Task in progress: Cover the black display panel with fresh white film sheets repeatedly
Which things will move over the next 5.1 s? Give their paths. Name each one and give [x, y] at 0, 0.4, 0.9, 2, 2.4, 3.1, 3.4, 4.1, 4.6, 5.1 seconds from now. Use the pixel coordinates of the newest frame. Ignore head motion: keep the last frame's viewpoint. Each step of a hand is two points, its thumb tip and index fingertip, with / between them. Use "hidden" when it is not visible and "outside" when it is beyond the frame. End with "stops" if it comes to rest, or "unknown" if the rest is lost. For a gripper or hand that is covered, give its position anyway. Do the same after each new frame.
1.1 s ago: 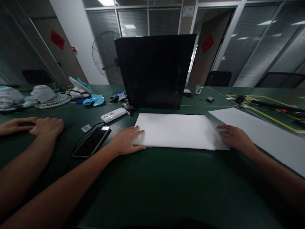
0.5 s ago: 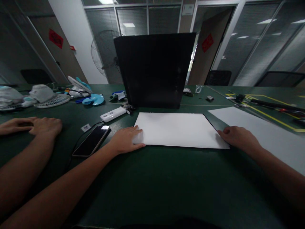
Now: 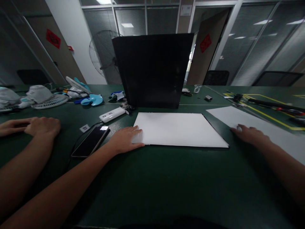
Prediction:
translucent white film sheet: [260, 132] [259, 132] [262, 134] [183, 130] [185, 131] [176, 130] [175, 129] [176, 128] [177, 127] [179, 129]
right hand: [232, 126]/[239, 126] [231, 126]/[236, 124] [238, 128]/[240, 126] [206, 133]/[204, 125] [218, 126]/[225, 123] [210, 131]/[212, 123] [208, 132]/[210, 122] [220, 125]/[215, 119] unknown

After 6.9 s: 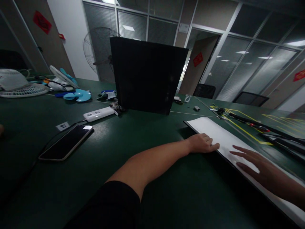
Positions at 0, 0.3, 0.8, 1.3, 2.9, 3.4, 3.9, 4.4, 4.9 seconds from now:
black display panel: [231, 155] [230, 155] [231, 156] [221, 157] [159, 139] stops
translucent white film sheet: [232, 150] [233, 151] [242, 152] [251, 149] [230, 134] [208, 143] [161, 138] [159, 136] [159, 138]
left hand: [212, 146]/[217, 146] [212, 146]/[211, 147] [212, 147]/[218, 147] [195, 154]/[204, 154] [146, 162]/[152, 146] [145, 157]/[153, 138] [150, 163]/[150, 148] [145, 160]/[147, 146] [144, 158]/[144, 145]
right hand: [241, 165]/[232, 154] [232, 164]/[222, 149] [230, 160]/[221, 148] [237, 155]/[228, 146] [223, 140]/[225, 144] [189, 147]/[188, 146] [187, 146]/[184, 131] [215, 134]/[222, 136] [220, 138]/[220, 139]

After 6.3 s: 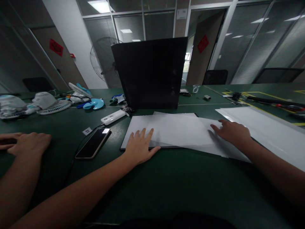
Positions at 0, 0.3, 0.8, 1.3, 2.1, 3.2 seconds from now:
white film sheet: [198, 133] [188, 132] [186, 133] [183, 134] [173, 133] [168, 130]
left hand: [160, 147]/[154, 130] [159, 145]/[151, 130] [159, 145]/[151, 130] [163, 157]/[157, 135] [156, 149]/[163, 146] [154, 148]/[163, 144]
right hand: [211, 125]/[219, 123] [206, 128]/[211, 128] [205, 129]/[208, 126] [208, 124]/[210, 122] [209, 123]/[208, 120] [238, 126]/[242, 125]

